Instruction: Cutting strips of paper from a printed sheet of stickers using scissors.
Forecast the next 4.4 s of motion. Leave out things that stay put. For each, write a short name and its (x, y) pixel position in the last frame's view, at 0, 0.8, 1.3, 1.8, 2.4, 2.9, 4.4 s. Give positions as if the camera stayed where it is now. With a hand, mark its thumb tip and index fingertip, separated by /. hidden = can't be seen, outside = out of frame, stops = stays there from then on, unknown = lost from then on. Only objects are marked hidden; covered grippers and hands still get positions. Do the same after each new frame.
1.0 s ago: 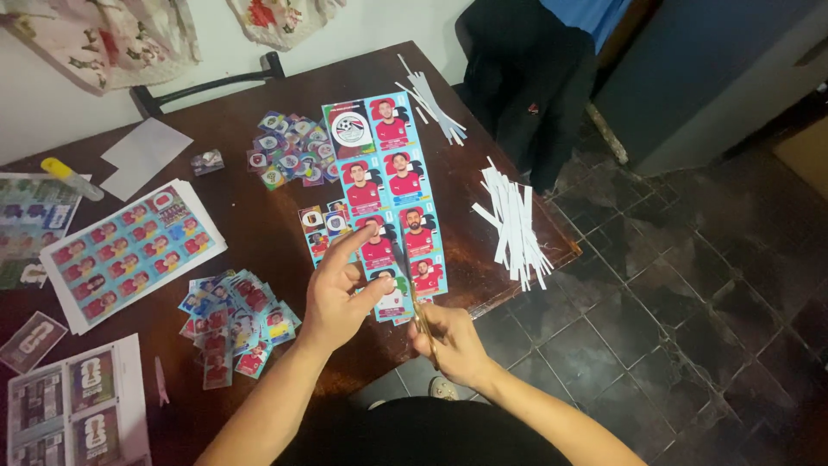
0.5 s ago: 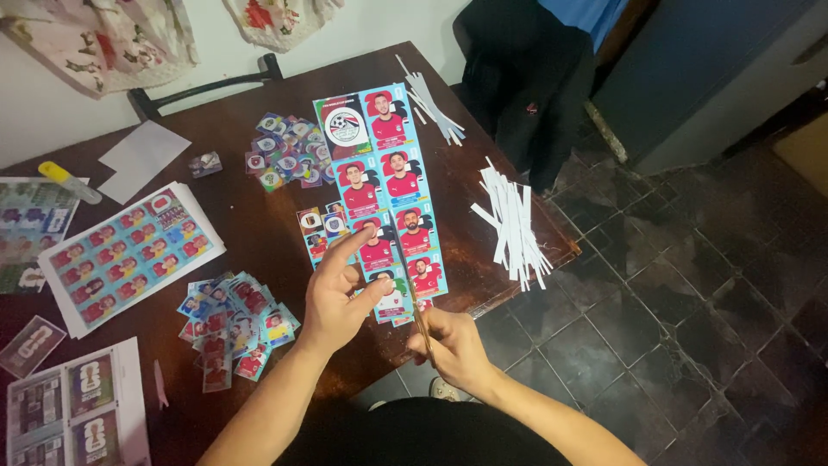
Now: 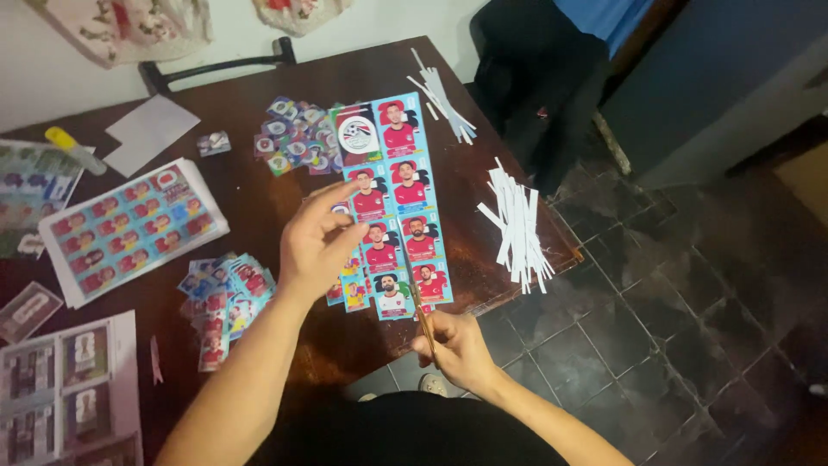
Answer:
metal scissors: (419, 308) (423, 307) (424, 306) (416, 297) (422, 288) (423, 285) (436, 265)
blue football sticker sheet with crest: (391, 207) (404, 250) (405, 249) (397, 261) (406, 279) (404, 278) (357, 272)
left hand: (366, 230)/(354, 185) (379, 267)/(378, 226) (379, 268)/(378, 229) (368, 240)/(364, 209) (385, 262)/(381, 231) (383, 257)/(381, 226) (355, 301)/(345, 272)
right hand: (411, 343)/(423, 347) (420, 334)/(418, 337) (414, 336)/(419, 340) (412, 342)/(422, 346) (413, 318)/(424, 327) (411, 320)/(422, 328) (426, 289)/(431, 303)

